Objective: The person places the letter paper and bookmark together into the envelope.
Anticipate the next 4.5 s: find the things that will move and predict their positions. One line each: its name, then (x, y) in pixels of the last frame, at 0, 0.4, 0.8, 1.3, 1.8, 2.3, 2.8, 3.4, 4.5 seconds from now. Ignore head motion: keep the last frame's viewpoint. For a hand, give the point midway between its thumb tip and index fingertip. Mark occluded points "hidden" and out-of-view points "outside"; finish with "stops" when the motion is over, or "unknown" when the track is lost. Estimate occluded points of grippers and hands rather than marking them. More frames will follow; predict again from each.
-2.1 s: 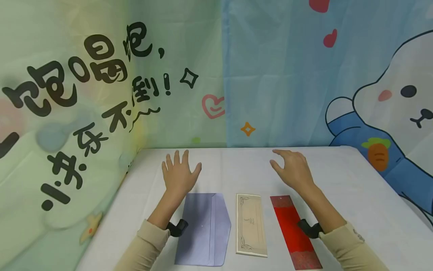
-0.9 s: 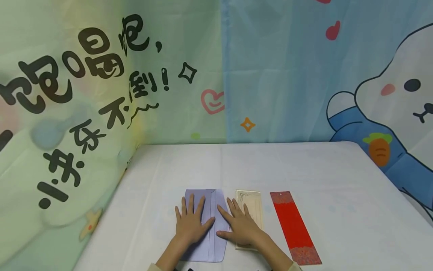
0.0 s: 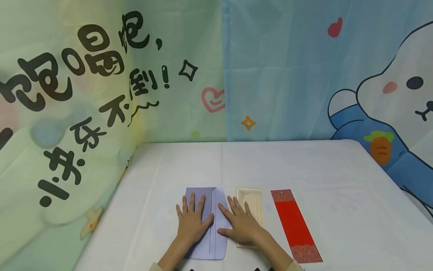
right hand: (227, 213) (227, 206) (226, 207) (226, 206) (226, 204) (227, 203) (227, 202) (234, 203) (255, 202)

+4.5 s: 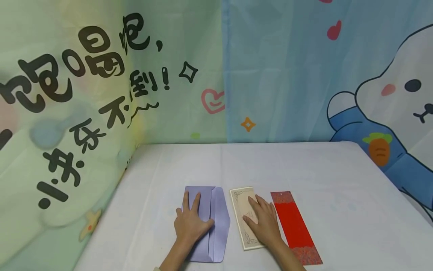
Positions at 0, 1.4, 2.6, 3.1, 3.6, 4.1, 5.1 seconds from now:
cream folded letter paper: (247, 218) (231, 217) (220, 224) (220, 225) (217, 224) stops
right hand: (254, 204) (242, 207) (230, 214) (232, 217) (225, 216) (223, 215) (229, 218)

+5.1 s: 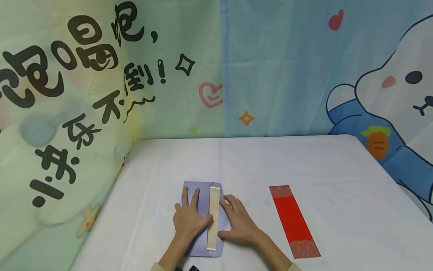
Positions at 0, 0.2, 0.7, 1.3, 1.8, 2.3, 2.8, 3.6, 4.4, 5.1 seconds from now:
right hand: (228, 213) (227, 213) (223, 212) (219, 211) (219, 212) (219, 212) (219, 211) (284, 198) (291, 201) (291, 201)

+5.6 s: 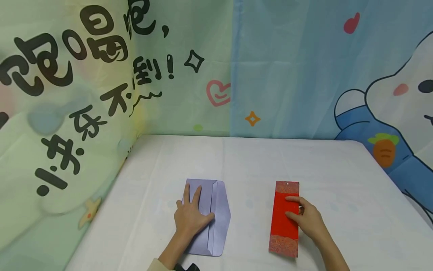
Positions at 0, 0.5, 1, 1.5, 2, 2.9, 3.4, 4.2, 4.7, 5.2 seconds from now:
red bookmark: (286, 218) (237, 213) (226, 213) (222, 218) (221, 218) (220, 217) stops
right hand: (291, 203) (248, 197) (240, 199) (234, 204) (232, 204) (233, 206) (235, 213) (231, 213) (232, 209) (232, 208)

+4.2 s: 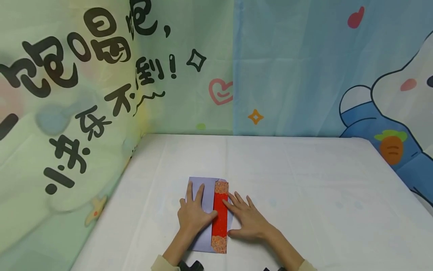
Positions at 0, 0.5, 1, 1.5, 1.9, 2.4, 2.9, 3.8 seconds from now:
right hand: (234, 212) (234, 208) (235, 207) (229, 207) (226, 207) (224, 208) (224, 207) (227, 206)

